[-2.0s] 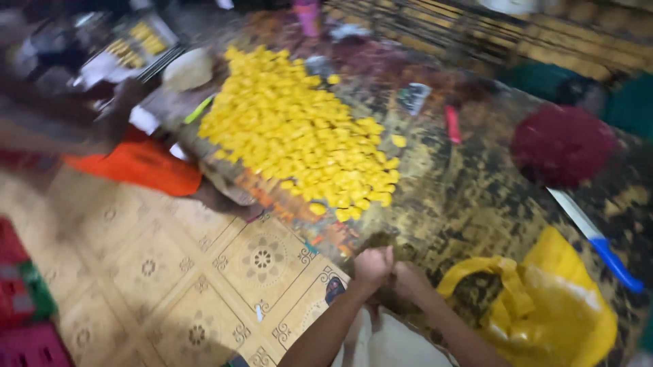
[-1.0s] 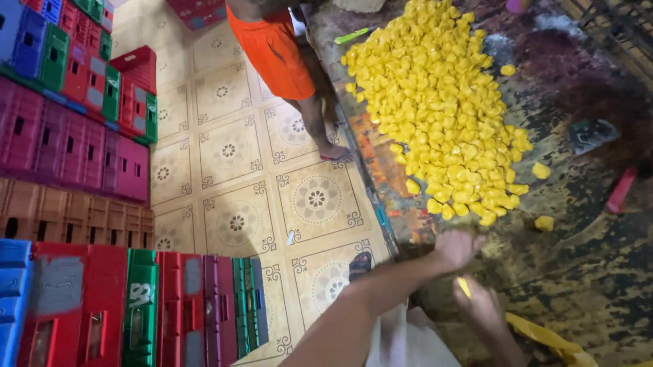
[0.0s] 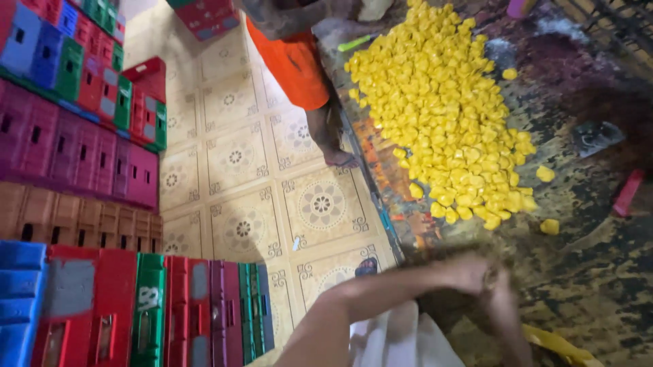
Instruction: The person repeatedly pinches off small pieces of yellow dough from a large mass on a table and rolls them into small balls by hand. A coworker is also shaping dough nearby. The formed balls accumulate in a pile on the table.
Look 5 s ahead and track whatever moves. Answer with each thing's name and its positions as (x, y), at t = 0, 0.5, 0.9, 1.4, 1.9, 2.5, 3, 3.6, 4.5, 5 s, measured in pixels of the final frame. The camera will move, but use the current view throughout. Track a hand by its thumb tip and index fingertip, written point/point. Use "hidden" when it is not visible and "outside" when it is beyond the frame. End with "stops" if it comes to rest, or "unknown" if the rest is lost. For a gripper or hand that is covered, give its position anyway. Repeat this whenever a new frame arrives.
yellow dough strip: (546, 341) (541, 338) (542, 344) (553, 349) (543, 344) (567, 354) (572, 349) (563, 359) (552, 362) outside
left hand: (486, 276)/(493, 270) (485, 256)/(482, 262) (473, 295)/(468, 297) (510, 261)/(515, 229) (497, 280)/(478, 295) (493, 285)/(500, 262) (505, 252)/(486, 258) (491, 304)/(492, 303) (478, 295)/(486, 295) (507, 319)/(507, 320)
right hand: (477, 284)/(494, 267) (471, 290)/(472, 287) (473, 305)/(478, 293) (486, 282)/(497, 280) (473, 305)/(479, 295) (481, 296)/(488, 285) (474, 299)/(469, 293) (490, 322)/(487, 313) (473, 302)/(478, 296) (495, 321)/(497, 316)

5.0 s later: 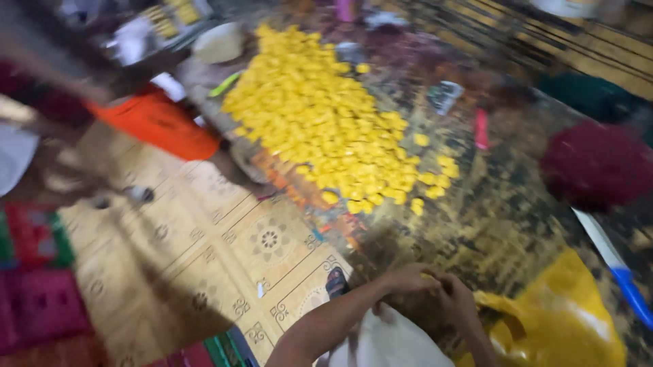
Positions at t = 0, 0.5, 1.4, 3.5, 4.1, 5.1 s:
yellow dough strip: (492, 302) (492, 299) (492, 294) (412, 258) (431, 232) hidden
left hand: (439, 281)/(441, 281) (453, 270)/(444, 280) (424, 266)/(425, 265) (408, 275)/(392, 280) (424, 211)/(410, 178) (420, 248)/(414, 241)
right hand: (436, 285)/(437, 279) (454, 276)/(452, 280) (446, 288)/(448, 276) (417, 271)/(421, 252) (416, 241)/(427, 227) (432, 230)/(420, 230)

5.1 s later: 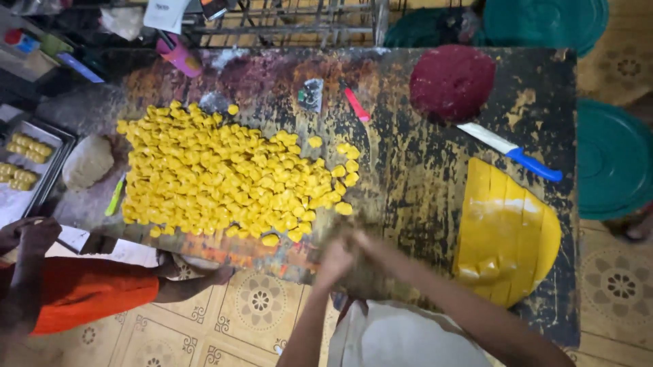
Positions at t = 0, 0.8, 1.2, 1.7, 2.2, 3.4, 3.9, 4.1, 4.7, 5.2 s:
yellow dough strip: hidden (359, 241) (337, 255) (310, 273) hidden (404, 249) hidden hidden hidden hidden
long yellow dough strip: (469, 226) (469, 226) (469, 226) (469, 226) (469, 226) (469, 226) (469, 226) (474, 231) (424, 265) (422, 274)
left hand: (359, 247)/(352, 244) (329, 221)/(310, 202) (372, 259)/(374, 275) (327, 201)/(317, 196) (342, 243)/(346, 248) (401, 260)/(394, 254) (480, 257)/(474, 257) (502, 177)/(491, 160) (384, 266)/(381, 251) (378, 287)/(370, 263)
right hand: (354, 230)/(351, 231) (347, 250)/(347, 229) (383, 280)/(370, 252) (304, 274)/(314, 273) (334, 249)/(342, 245) (405, 246)/(405, 258) (539, 220)/(536, 212) (521, 195)/(522, 174) (450, 259)/(440, 250) (445, 282)/(461, 264)

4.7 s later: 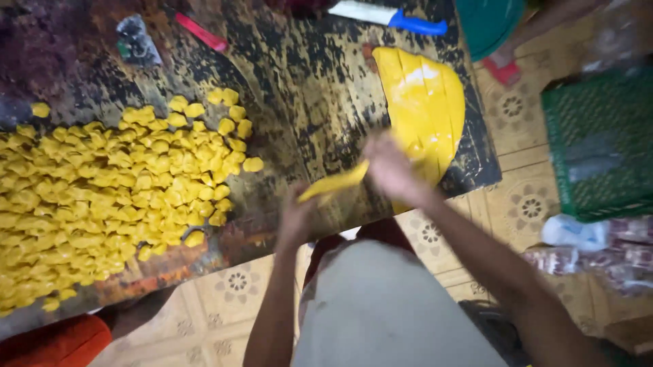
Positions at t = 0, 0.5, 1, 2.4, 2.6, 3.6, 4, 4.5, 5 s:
long yellow dough strip: (355, 175) (358, 184) (349, 185) (334, 159) (334, 158) (340, 152) (341, 154) (340, 155) (344, 150)
left hand: (316, 199)/(307, 185) (320, 221)/(302, 202) (311, 212)/(301, 214) (264, 258)/(282, 259) (261, 245)/(281, 256) (251, 224)/(263, 227) (264, 234)/(274, 228) (259, 235)/(238, 219) (280, 234)/(286, 236)
right hand: (372, 160)/(361, 156) (379, 183)/(386, 158) (370, 199)/(358, 180) (267, 296)/(264, 282) (268, 288)/(280, 277) (280, 258)/(293, 249) (285, 236)/(293, 230) (270, 237)/(255, 214) (305, 256)/(276, 231)

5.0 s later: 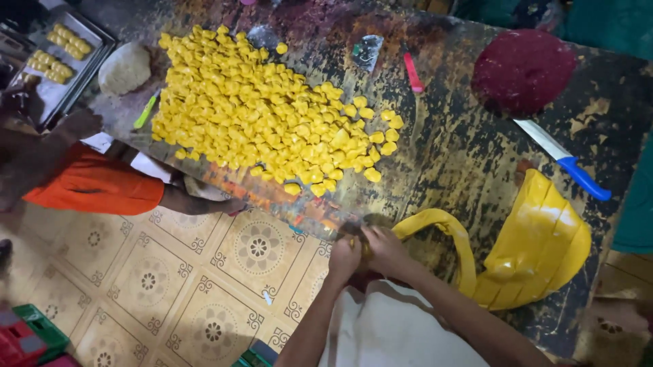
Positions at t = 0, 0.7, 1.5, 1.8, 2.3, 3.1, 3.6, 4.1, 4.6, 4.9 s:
long yellow dough strip: (447, 220) (447, 223) (447, 224) (447, 226) (448, 225) (450, 228) (454, 231) (453, 235) (453, 232) (448, 243)
left hand: (356, 236)/(356, 242) (351, 196)/(347, 198) (361, 221)/(361, 235) (350, 190)/(329, 177) (360, 222)/(359, 237) (362, 218)/(360, 237) (364, 237)/(370, 237) (350, 195)/(333, 189) (365, 219)/(363, 235) (342, 196)/(323, 183)
right hand: (362, 266)/(358, 231) (347, 255)/(352, 253) (352, 248)/(359, 247) (347, 233)/(353, 223) (355, 247)/(365, 246) (354, 248)/(373, 247) (365, 246)/(364, 228) (353, 244)/(357, 240) (361, 244)/(371, 245) (354, 240)/(364, 244)

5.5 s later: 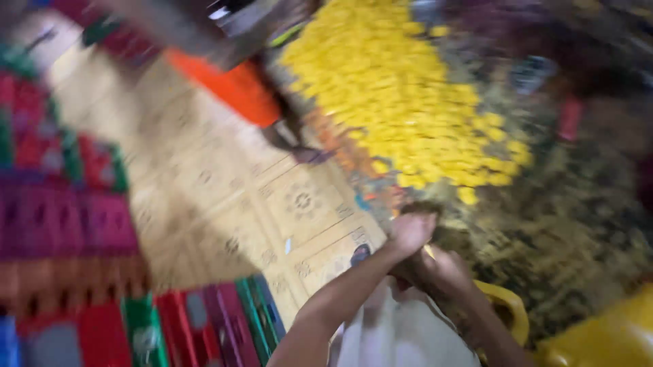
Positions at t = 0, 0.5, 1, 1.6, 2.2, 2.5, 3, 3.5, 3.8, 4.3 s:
long yellow dough strip: (506, 299) (491, 305) (463, 298) (434, 253) (444, 256) (458, 250) (457, 267) (458, 271) (458, 273) hidden
left hand: (436, 216)/(428, 230) (437, 246)/(437, 258) (447, 226)/(452, 202) (432, 205)/(419, 200) (440, 233)/(437, 247) (456, 244)/(457, 228) (455, 232)/(448, 246) (465, 264)/(460, 272) (457, 240)/(463, 244) (466, 264)/(459, 276)
right hand: (419, 250)/(421, 255) (429, 269)/(441, 255) (438, 243)/(443, 230) (427, 256)/(435, 257) (440, 262)/(447, 267) (447, 254)/(455, 231) (449, 266)/(452, 267) (451, 284)/(460, 269) (453, 278)/(457, 279) (447, 288)/(450, 283)

